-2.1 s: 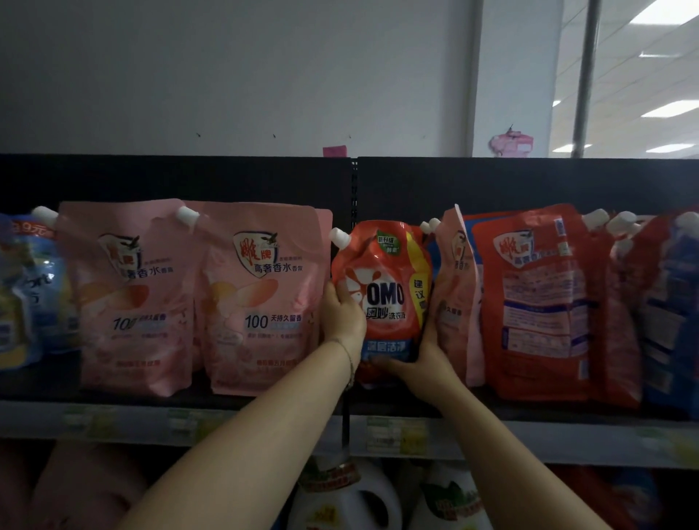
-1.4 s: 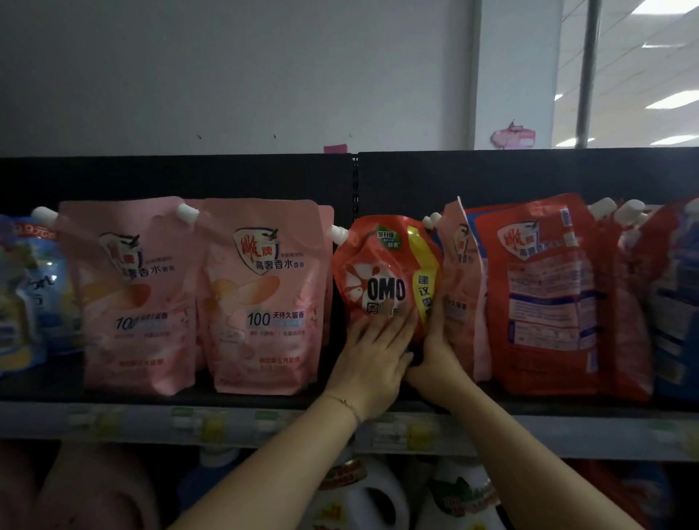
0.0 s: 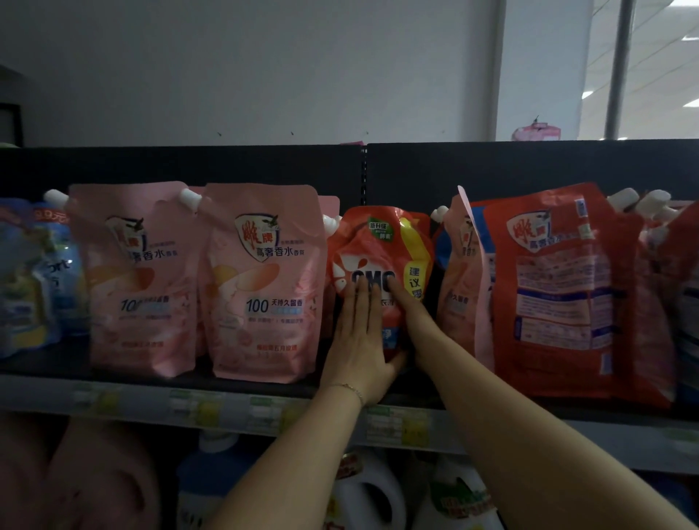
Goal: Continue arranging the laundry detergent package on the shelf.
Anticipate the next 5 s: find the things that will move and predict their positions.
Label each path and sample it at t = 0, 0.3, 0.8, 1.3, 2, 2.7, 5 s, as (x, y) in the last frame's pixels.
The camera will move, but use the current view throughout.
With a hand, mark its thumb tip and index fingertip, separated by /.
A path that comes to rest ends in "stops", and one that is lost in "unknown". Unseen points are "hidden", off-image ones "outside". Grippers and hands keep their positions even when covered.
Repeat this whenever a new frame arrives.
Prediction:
red OMO detergent pouch: (380, 282) (375, 282) (372, 279) (374, 281) (374, 282) (371, 283) (339, 276)
pink detergent pouch: (467, 284) (467, 284) (467, 284) (467, 284) (467, 284) (467, 284) (367, 272)
left hand: (408, 342)/(368, 279) (400, 340)/(363, 278) (403, 336)/(360, 276) (403, 337)/(362, 276) (406, 337)/(364, 274) (403, 347)/(362, 279) (331, 295)/(369, 296)
right hand: (381, 274)/(387, 287) (380, 269)/(390, 291) (417, 286)/(400, 291) (414, 285)/(408, 291) (413, 290)/(407, 294) (406, 294)/(397, 301) (360, 257)/(381, 313)

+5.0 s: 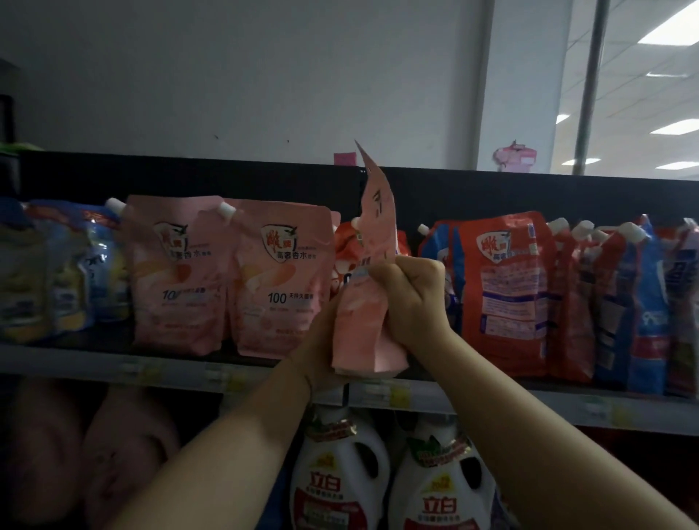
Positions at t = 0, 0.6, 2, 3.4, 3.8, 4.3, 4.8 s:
pink detergent pouch: (370, 273) (371, 280) (281, 278) (276, 278) stops
left hand: (341, 290)/(369, 292) (312, 284)/(310, 289) (254, 353)/(263, 275) (263, 338)/(267, 310) (337, 347)/(345, 328) (463, 320)/(445, 324) (480, 311)/(481, 305)
right hand: (370, 262)/(383, 299) (385, 302)/(380, 334) (272, 359)/(268, 280) (287, 340)/(293, 322) (358, 332)/(369, 335) (480, 327)/(492, 340) (486, 322)/(501, 343)

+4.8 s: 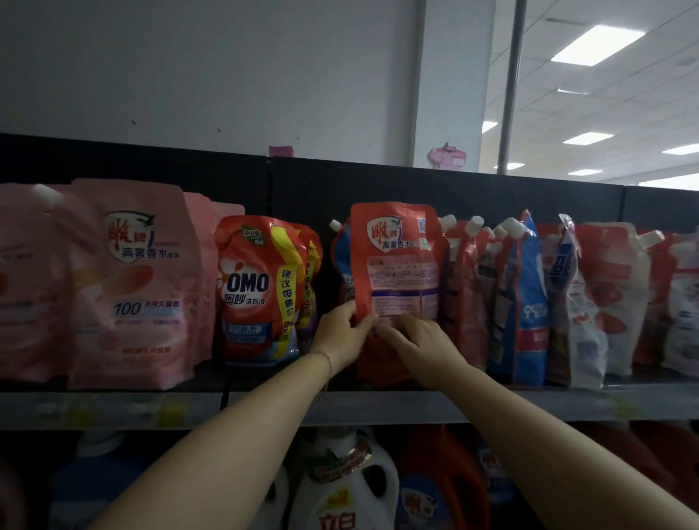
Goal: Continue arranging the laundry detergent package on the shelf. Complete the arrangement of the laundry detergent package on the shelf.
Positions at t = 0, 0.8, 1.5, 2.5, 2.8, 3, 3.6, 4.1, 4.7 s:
red floral 120 detergent pouch: (398, 291) (362, 291) (348, 285) (315, 274) stops
blue detergent pouch with red trim: (414, 280) (414, 280) (414, 280) (401, 283) (400, 279) (402, 281) (374, 281) (377, 292) (381, 282)
left hand: (376, 311)/(380, 304) (331, 322)/(326, 320) (345, 322)/(309, 309) (329, 328)/(286, 312) (333, 328)/(292, 312) stops
right hand: (379, 323)/(394, 344) (390, 294)/(393, 310) (345, 342)/(371, 302) (376, 319)/(389, 294) (411, 319)/(435, 301) (417, 316)/(443, 303) (355, 301)/(356, 317) (374, 310)/(391, 284) (353, 317)/(378, 290)

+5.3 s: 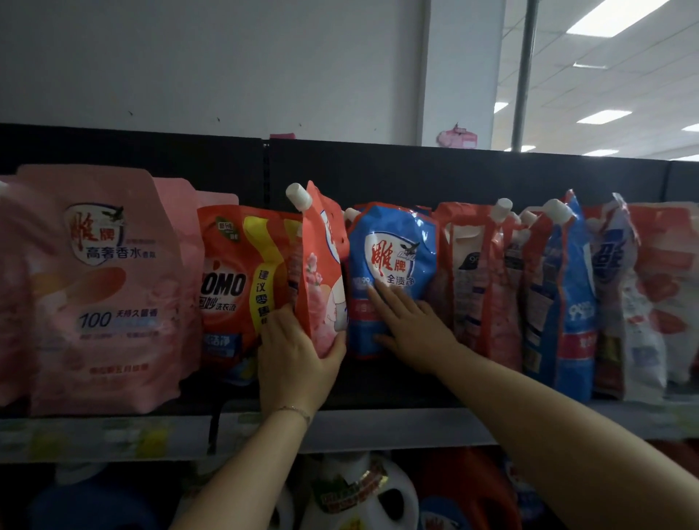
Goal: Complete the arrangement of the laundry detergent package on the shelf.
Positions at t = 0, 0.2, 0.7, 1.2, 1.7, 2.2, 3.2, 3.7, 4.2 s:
red floral 120 detergent pouch: (322, 271) (324, 272) (324, 273) (323, 272) (324, 274) (324, 274) (315, 281) (314, 290) (314, 290)
blue detergent pouch with red trim: (391, 279) (391, 277) (387, 270) (390, 271) (430, 258) stops
red floral 120 detergent pouch: (500, 295) (500, 295) (500, 295) (500, 295) (500, 295) (492, 293) (379, 291) (384, 295) (384, 295)
blue detergent pouch with red trim: (561, 299) (561, 299) (561, 299) (561, 299) (561, 299) (561, 299) (561, 299) (561, 299) (572, 284)
left hand: (345, 335)/(296, 314) (347, 334)/(295, 312) (347, 332)/(295, 309) (346, 336)/(296, 315) (345, 341)/(296, 317) (346, 348)/(300, 324) (327, 334)/(297, 310) (404, 383)/(409, 377) (493, 338)/(481, 316)
right hand: (373, 336)/(369, 286) (358, 331)/(359, 282) (350, 333)/(353, 281) (367, 344)/(355, 290) (432, 320)/(443, 325) (486, 331)/(491, 339) (346, 345)/(355, 366) (447, 350)/(445, 346) (503, 358)/(492, 351)

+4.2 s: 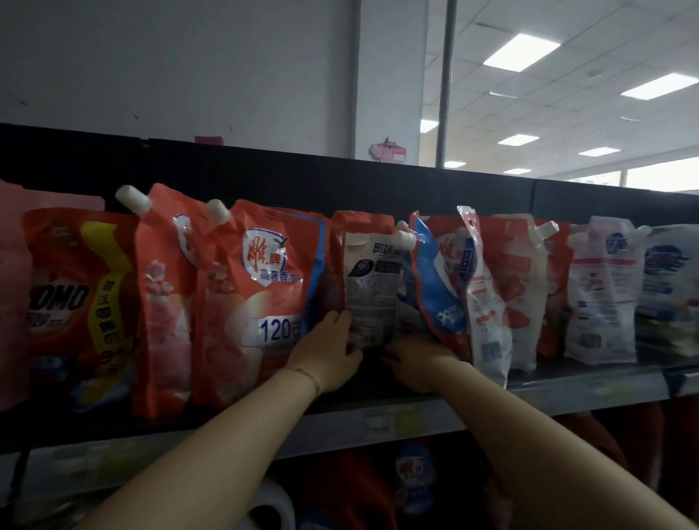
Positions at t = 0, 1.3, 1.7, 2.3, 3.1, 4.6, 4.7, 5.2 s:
blue detergent pouch with red trim: (435, 286) (355, 292) (332, 293) (316, 283) (318, 285) (322, 278) (322, 279) (322, 286)
red OMO detergent pouch: (371, 286) (371, 286) (371, 286) (373, 282) (382, 299) (386, 308) (391, 307) (301, 275)
white detergent pouch with blue logo: (483, 297) (483, 297) (483, 297) (483, 297) (502, 291) (498, 297) stops
left hand: (364, 340)/(357, 319) (314, 291)/(314, 287) (325, 304)/(306, 271) (333, 373)/(335, 321) (341, 356)/(346, 308) (368, 333)/(356, 313) (358, 337)/(356, 314) (254, 288)/(310, 294)
right hand: (381, 359)/(376, 353) (363, 336)/(374, 347) (352, 318)/(352, 319) (355, 279)/(376, 298) (426, 299)/(411, 299) (429, 308)/(426, 285) (438, 306)/(435, 284) (346, 295)/(338, 302)

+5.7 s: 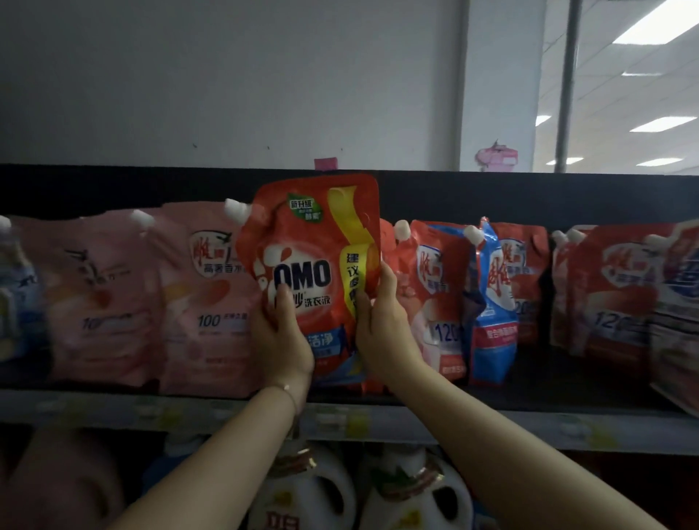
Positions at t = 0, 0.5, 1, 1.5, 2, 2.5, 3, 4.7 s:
blue detergent pouch with red trim: (491, 304) (491, 304) (491, 304) (491, 304) (491, 304) (491, 304) (491, 304) (560, 302)
red OMO detergent pouch: (317, 282) (303, 305) (301, 306) (318, 302) (314, 304) stops
left hand: (277, 283)/(280, 287) (293, 306)/(269, 272) (304, 391)/(305, 301) (326, 378)/(324, 293) (320, 381)/(322, 297) (363, 353)/(366, 338) (434, 334)/(392, 304) (497, 294)/(506, 320)
right hand: (359, 289)/(372, 257) (330, 330)/(359, 280) (314, 385)/(317, 299) (324, 370)/(337, 288) (316, 375)/(332, 295) (403, 352)/(406, 340) (458, 356)/(450, 334) (518, 346)/(527, 364)

